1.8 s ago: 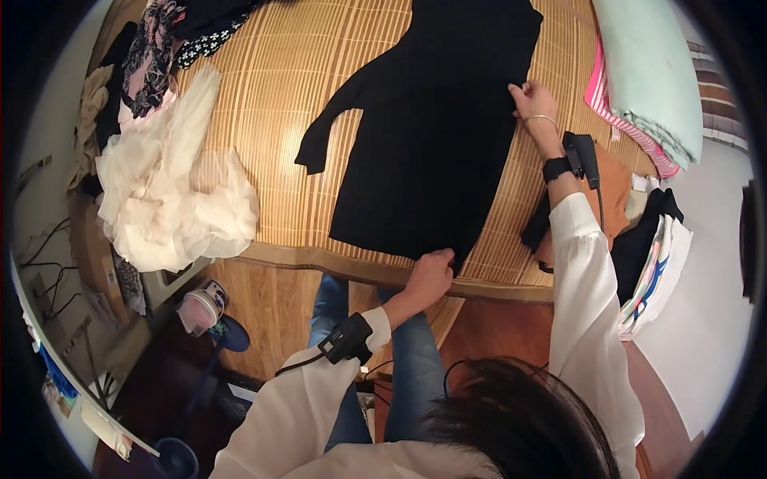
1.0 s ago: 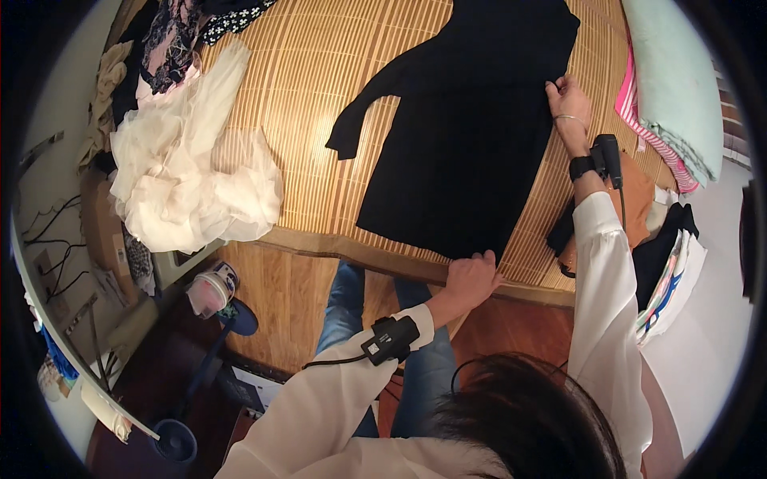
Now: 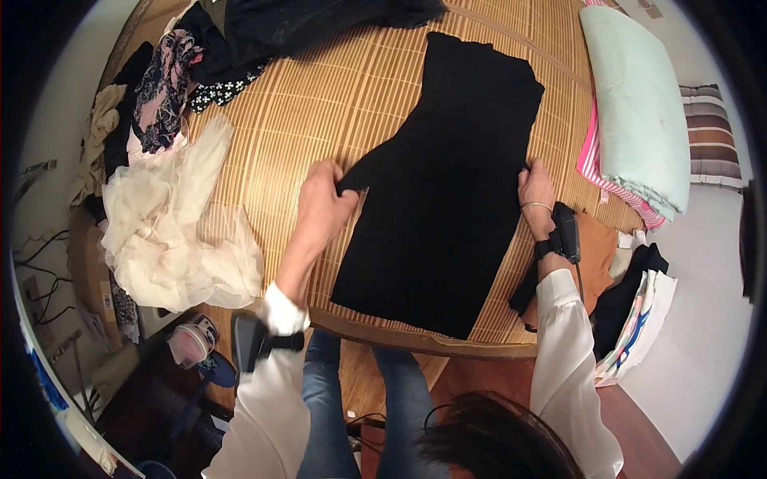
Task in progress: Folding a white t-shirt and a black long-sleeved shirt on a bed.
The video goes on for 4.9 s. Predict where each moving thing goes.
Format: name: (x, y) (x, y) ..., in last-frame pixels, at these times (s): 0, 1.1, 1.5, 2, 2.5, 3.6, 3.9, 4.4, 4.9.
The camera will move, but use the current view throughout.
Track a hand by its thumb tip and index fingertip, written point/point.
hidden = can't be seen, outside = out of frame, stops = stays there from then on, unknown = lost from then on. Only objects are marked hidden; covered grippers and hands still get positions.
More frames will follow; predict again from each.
black long-sleeved shirt: (446, 182) (445, 171) (452, 167) (445, 166) (450, 176) (441, 179) (441, 177) (441, 176) (454, 178)
left hand: (342, 193)/(333, 183) (419, 252)/(410, 242) (402, 249)/(405, 242) (384, 212)/(392, 200) (393, 260)/(395, 257) (431, 278)/(424, 273) (434, 284)/(426, 279) (437, 276)/(424, 272) (439, 285)/(430, 282)
right hand: (520, 169)/(527, 163) (530, 94)/(528, 91) (538, 99)/(536, 85) (511, 168)/(512, 150) (534, 164)/(533, 153) (531, 110)/(531, 94) (518, 167)/(523, 151) (519, 159)/(525, 152) (540, 132)/(553, 139)

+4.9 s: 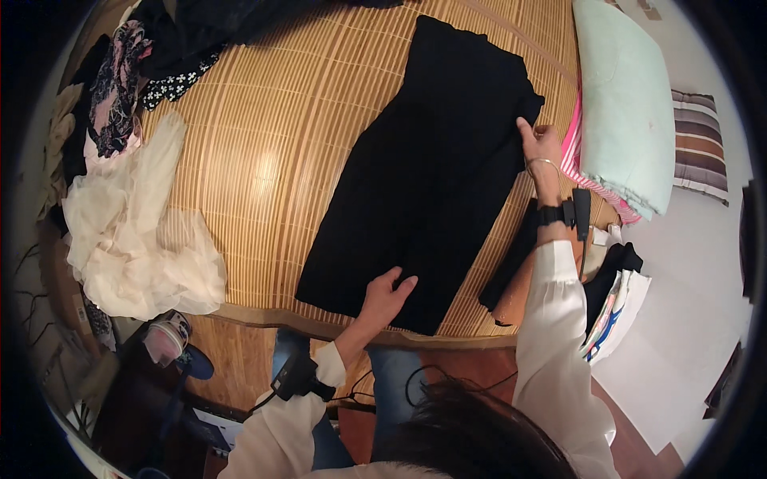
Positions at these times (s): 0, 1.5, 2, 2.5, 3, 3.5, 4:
black long-sleeved shirt: (431, 170) (430, 176) (433, 170) (425, 173) (423, 196) (420, 187) (431, 188)
left hand: (414, 282)/(404, 277) (412, 288)/(401, 284) (417, 305)/(407, 284) (397, 293)/(385, 278) (345, 268)/(339, 257) (322, 266)/(312, 253) (350, 289)/(355, 273)
right hand: (526, 126)/(539, 134) (543, 161)/(543, 148) (546, 106)/(544, 100) (525, 128)/(541, 109) (477, 271)/(490, 244) (387, 317)/(394, 285) (408, 304)/(408, 294)

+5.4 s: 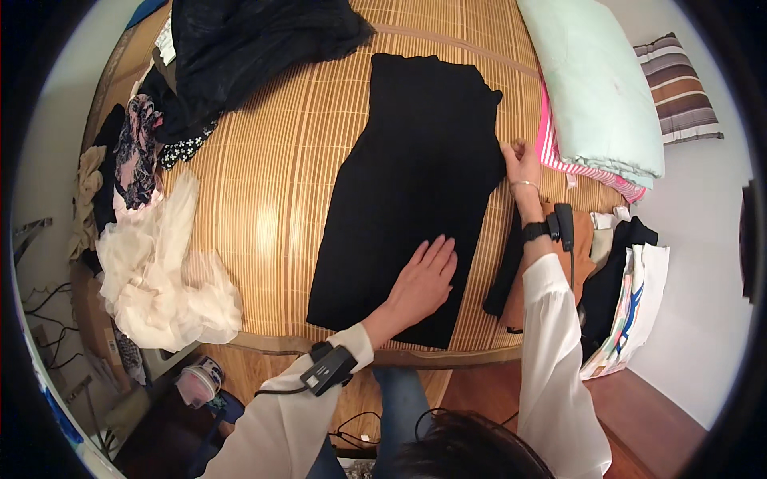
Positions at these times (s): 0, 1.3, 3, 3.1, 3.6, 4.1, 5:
black long-sleeved shirt: (413, 192) (409, 177) (407, 164) (410, 166) (411, 177) (408, 183) (409, 188)
left hand: (448, 287)/(452, 258) (490, 132)/(469, 115) (487, 133)/(486, 106) (489, 139)/(489, 111) (433, 259)/(445, 220) (415, 324)/(427, 299) (326, 294)/(308, 273)
right hand: (504, 144)/(516, 140) (493, 91)/(494, 93) (510, 120)/(512, 121) (505, 135)/(508, 135) (501, 209)/(499, 181) (499, 162)/(510, 151) (401, 326)/(408, 289)

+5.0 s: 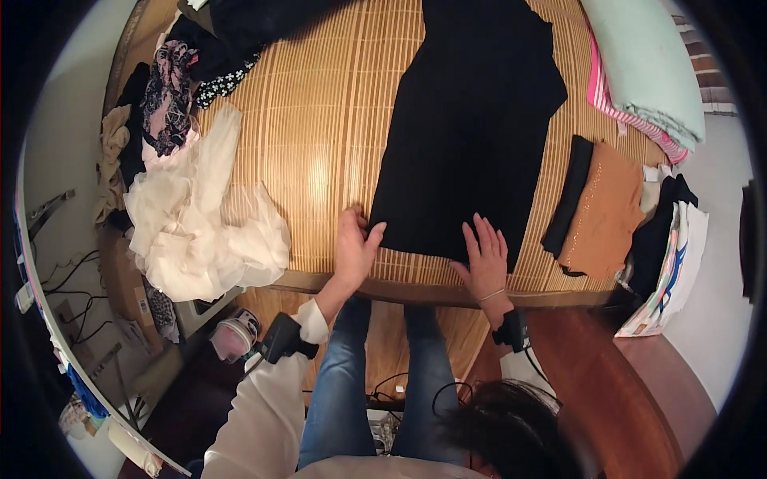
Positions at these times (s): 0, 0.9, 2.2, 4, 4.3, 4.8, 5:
black long-sleeved shirt: (470, 120) (464, 167) (470, 143) (459, 184) (460, 161) stops
left hand: (382, 229)/(363, 205) (387, 300)/(392, 298) (395, 212)/(381, 194) (391, 187)/(395, 179) (386, 128)/(373, 124) (439, 190)/(438, 142) (409, 185)/(395, 147)
right hand: (457, 264)/(468, 224) (488, 305)/(478, 291) (520, 226)/(523, 222) (552, 216)/(556, 188) (534, 147)/(548, 138) (505, 152)/(516, 121) (570, 175)/(568, 168)

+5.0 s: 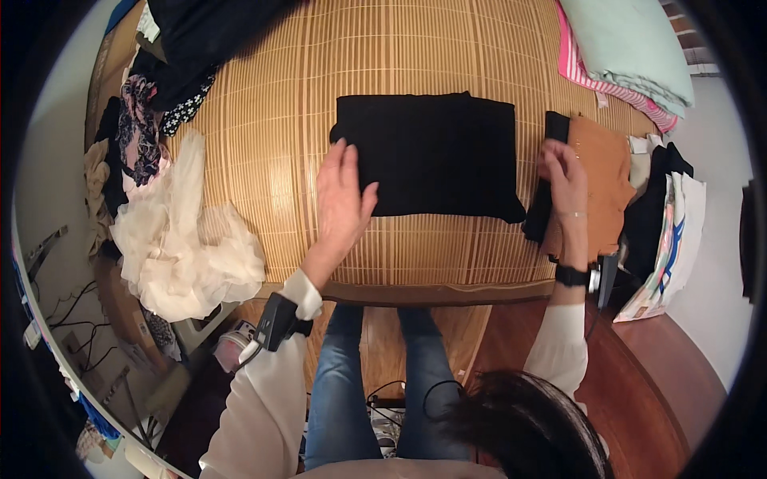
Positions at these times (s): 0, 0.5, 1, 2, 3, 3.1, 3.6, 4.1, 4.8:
black long-sleeved shirt: (427, 156) (404, 156) (412, 156) (420, 112) (424, 127) (427, 128) (426, 125) (413, 127) (416, 122)
left hand: (371, 184)/(351, 147) (324, 190)/(309, 171) (336, 128)/(345, 87) (367, 217)/(372, 209) (471, 71)/(441, 69) (474, 68)/(454, 73) (452, 58)/(463, 70) (440, 59)/(417, 63) (453, 27)/(449, 32)
right hand: (547, 153)/(545, 145) (502, 210)/(501, 199) (471, 124)/(487, 89) (517, 205)/(508, 187) (485, 135)/(498, 128) (481, 136)/(496, 129) (472, 147)/(485, 136) (476, 113)/(470, 108) (467, 105)/(462, 106)

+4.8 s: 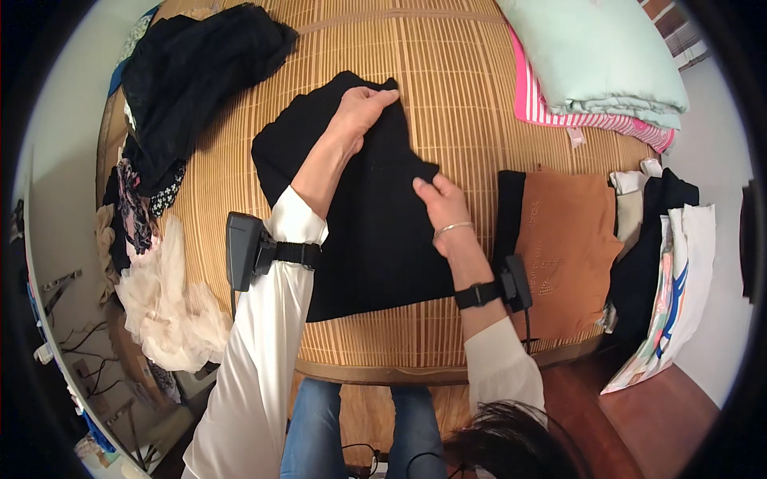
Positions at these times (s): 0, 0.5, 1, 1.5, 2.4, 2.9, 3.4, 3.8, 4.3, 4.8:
black long-sleeved shirt: (363, 206) (361, 207) (360, 209) (346, 194) (364, 205) (353, 199) (344, 210) (351, 205) (344, 210) (349, 199)
left hand: (393, 92)/(392, 98) (388, 85)/(392, 84) (379, 143)/(364, 127) (399, 291)/(401, 275) (345, 207)/(317, 157) (405, 309)/(388, 285) (391, 344)/(374, 332) (422, 352)/(426, 342) (410, 367)/(408, 360) (417, 335)/(402, 295)
right hand: (415, 180)/(411, 181) (397, 197)/(407, 190) (411, 187)/(406, 178) (427, 159)/(407, 173) (410, 125)/(429, 133) (423, 145)/(429, 144) (411, 133)/(425, 133) (426, 111)/(424, 126) (420, 115)/(424, 132) (421, 121)/(408, 103)

